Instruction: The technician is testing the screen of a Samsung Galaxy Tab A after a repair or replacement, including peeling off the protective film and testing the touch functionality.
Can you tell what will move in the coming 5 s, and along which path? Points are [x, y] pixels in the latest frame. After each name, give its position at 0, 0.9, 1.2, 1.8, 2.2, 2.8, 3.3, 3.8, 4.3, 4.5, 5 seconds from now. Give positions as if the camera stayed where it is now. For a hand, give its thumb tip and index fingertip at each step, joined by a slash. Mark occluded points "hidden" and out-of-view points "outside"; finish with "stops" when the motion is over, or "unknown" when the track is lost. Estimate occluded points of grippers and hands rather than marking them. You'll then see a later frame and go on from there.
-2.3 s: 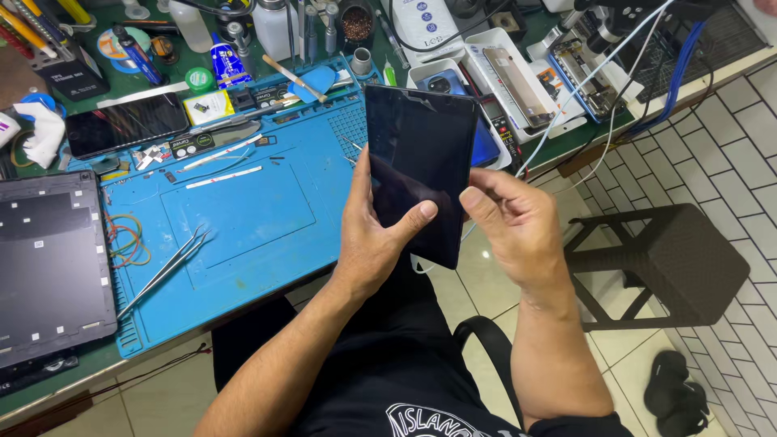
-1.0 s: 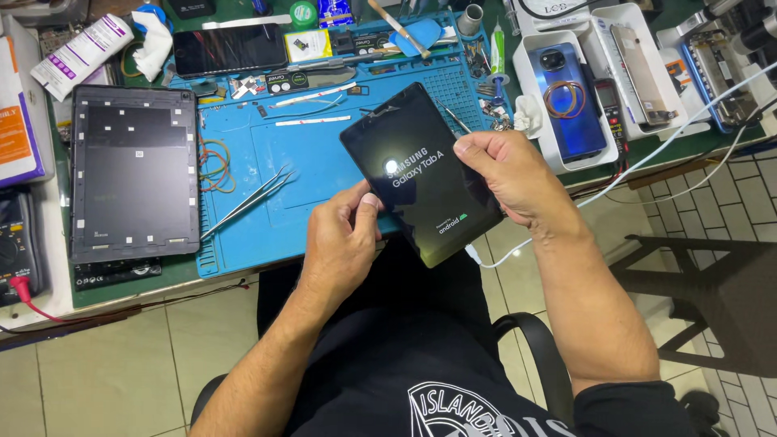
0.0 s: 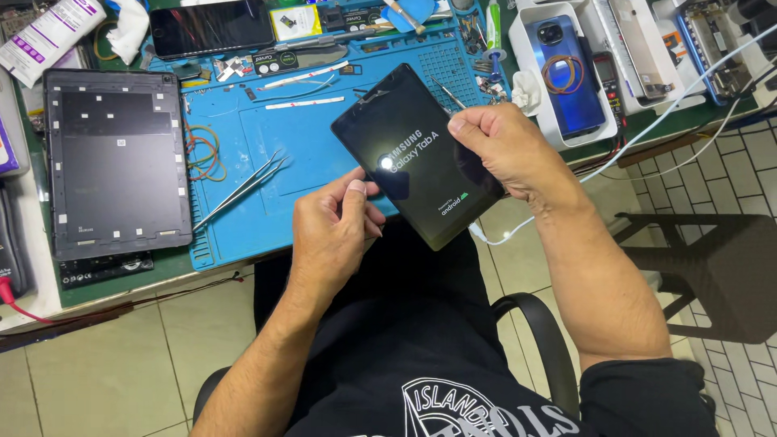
metal tweezers: [240, 191] [240, 191] [240, 191] [240, 191] [254, 180] [214, 158] stops
left hand: [357, 183]/[369, 167] [365, 275]/[376, 282] [345, 265]/[354, 268] [350, 274]/[357, 265] [233, 204]/[219, 193] [209, 177]/[206, 188] [233, 165]/[214, 158] [233, 169]/[226, 162] stops
right hand: [464, 122]/[449, 128] [441, 137]/[445, 123] [432, 149]/[442, 121] [435, 155]/[441, 129] [348, 274]/[336, 276] [361, 258]/[353, 265] [360, 257]/[360, 259] [360, 252]/[360, 254] [362, 251]/[361, 258] stops

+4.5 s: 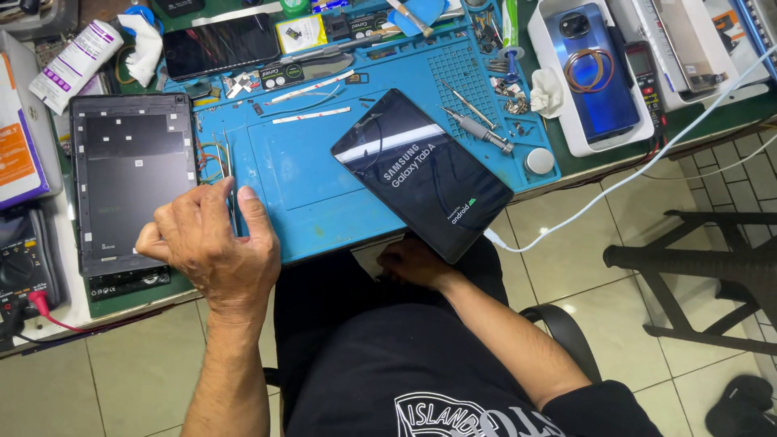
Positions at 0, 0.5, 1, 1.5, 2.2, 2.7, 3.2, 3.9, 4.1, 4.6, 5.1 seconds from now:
black Samsung tablet: [421, 176] [421, 176] [421, 176] [421, 176] [421, 176] [424, 175] [394, 192] [351, 206] [351, 206] [354, 200] [357, 201]
white charging cable: [640, 170] [640, 170] [640, 170] [676, 145] [698, 149] [754, 145] [754, 145] hidden hidden hidden hidden
left hand: [239, 191]/[232, 183] [239, 191]/[232, 184] [241, 190]/[235, 182] [242, 191]/[239, 183] [240, 193]/[234, 184] [384, 276]/[397, 276] [379, 248]/[398, 253] [331, 268]/[353, 271] [332, 267]/[353, 273] [335, 270]/[349, 274] [336, 269]/[351, 267]
right hand: [376, 258]/[380, 271] [377, 258]/[378, 271] [481, 265]/[487, 264] [487, 234]/[497, 228] [519, 247]/[515, 242] [483, 218]/[477, 233] [420, 263]/[410, 259] [398, 251]/[387, 256] [398, 250]/[386, 257] [401, 247]/[389, 245] [396, 245]/[388, 249]

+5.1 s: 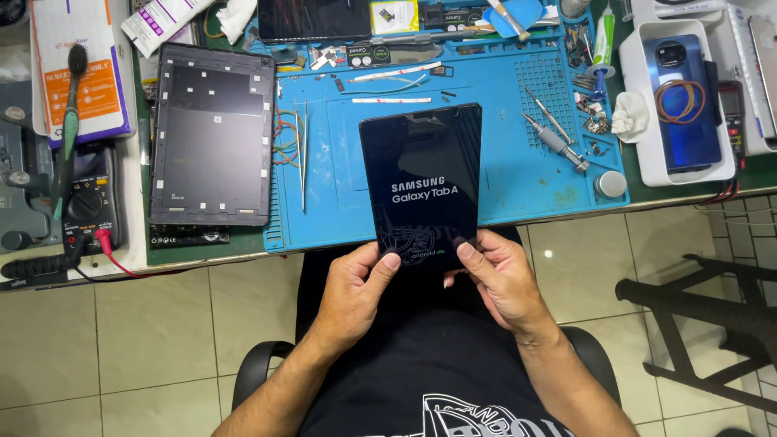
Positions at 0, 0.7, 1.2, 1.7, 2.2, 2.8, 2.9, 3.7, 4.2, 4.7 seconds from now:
left hand: [393, 255]/[406, 255] [394, 252]/[405, 254] [393, 253]/[401, 264] [400, 251]/[399, 276] [395, 251]/[397, 278] [350, 226]/[351, 224] [350, 186]/[344, 177] [369, 175]/[360, 166] [371, 177]/[363, 176] [372, 175]/[361, 181]
right hand: [458, 242]/[448, 244] [457, 248]/[449, 254] [467, 254]/[456, 253] [461, 247]/[447, 248] [463, 250]/[448, 251] [566, 206]/[521, 227] [574, 145]/[513, 194] [606, 124]/[518, 175] stops

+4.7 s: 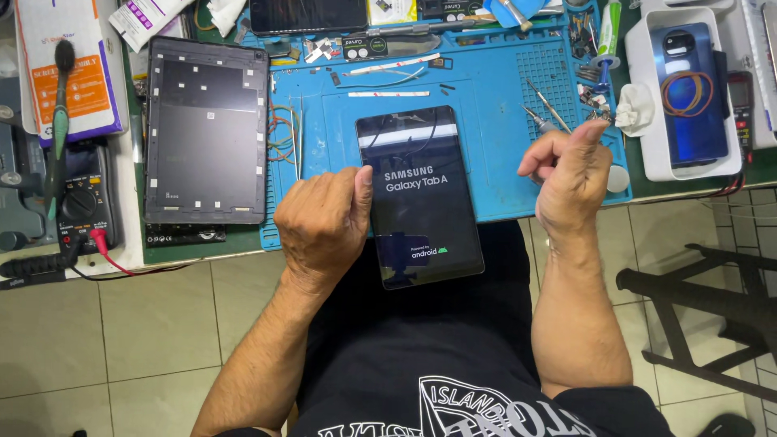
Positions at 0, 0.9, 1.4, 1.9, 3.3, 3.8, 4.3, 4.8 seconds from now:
thick grey-handled screwdriver: [541, 124] [541, 124] [552, 132] [559, 116] [577, 129] stops
thin silver screwdriver: [551, 110] [551, 110] [551, 110] [549, 100] [564, 127] stops
left hand: [368, 175]/[357, 180] [367, 173]/[357, 185] [367, 173]/[357, 185] [366, 174]/[356, 188] [369, 177]/[359, 190] [344, 173]/[362, 157] [348, 173]/[367, 163] [341, 169]/[364, 149]
right hand: [609, 122]/[523, 170] [598, 117]/[584, 129] [553, 138]/[560, 130] [555, 124]/[566, 118] [507, 128]/[499, 130] [496, 151]/[475, 141] [485, 163]/[462, 160] [487, 162]/[464, 159]

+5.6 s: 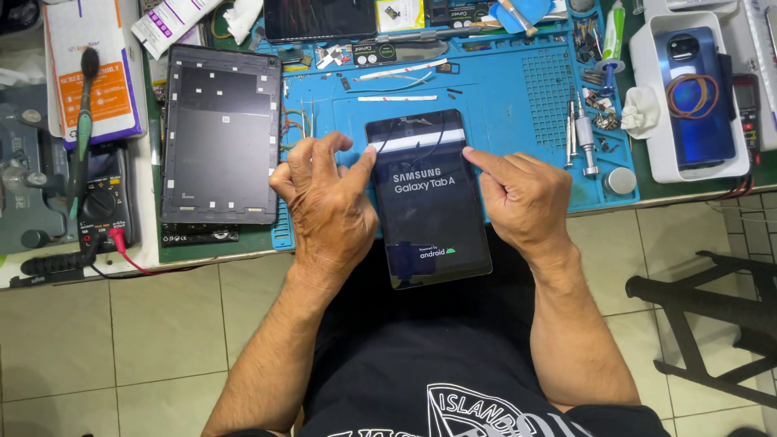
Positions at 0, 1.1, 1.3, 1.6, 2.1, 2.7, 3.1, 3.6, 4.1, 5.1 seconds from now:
left hand: [342, 171]/[374, 155] [346, 171]/[374, 177] [345, 171]/[374, 176] [348, 171]/[374, 176] [348, 171]/[372, 176] [347, 171]/[369, 177] [336, 175]/[369, 170] [336, 176]/[369, 169] [337, 176]/[367, 170] [369, 189]/[389, 165]
right hand: [493, 165]/[469, 161] [497, 164]/[476, 165] [497, 163]/[476, 164] [496, 163]/[473, 160] [493, 133]/[463, 124] [465, 121]/[465, 120] [459, 121]/[469, 125] [457, 119]/[475, 121] [456, 113]/[475, 117] [469, 160]/[487, 163]

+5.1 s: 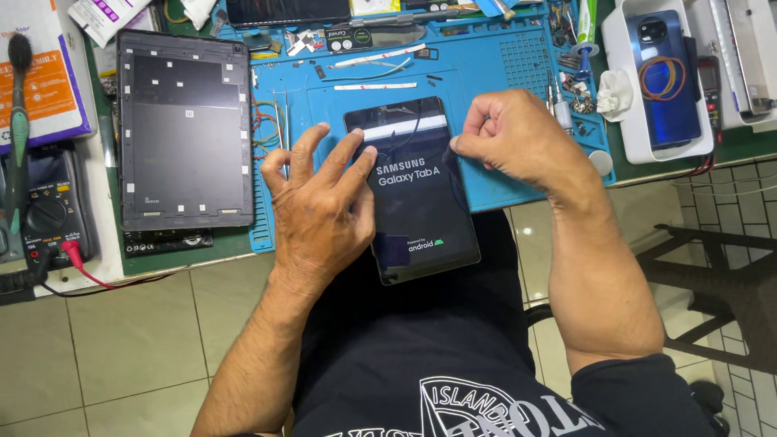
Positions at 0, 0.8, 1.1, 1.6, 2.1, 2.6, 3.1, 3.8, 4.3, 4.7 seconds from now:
right hand: [453, 147]/[472, 149] [478, 244]/[502, 252] [485, 252]/[487, 254] [482, 252]/[483, 262] [480, 246]/[483, 258] [463, 173]/[474, 176] [472, 105]/[438, 77] [476, 114]/[438, 86] [474, 111]/[440, 99] [472, 111]/[440, 104]

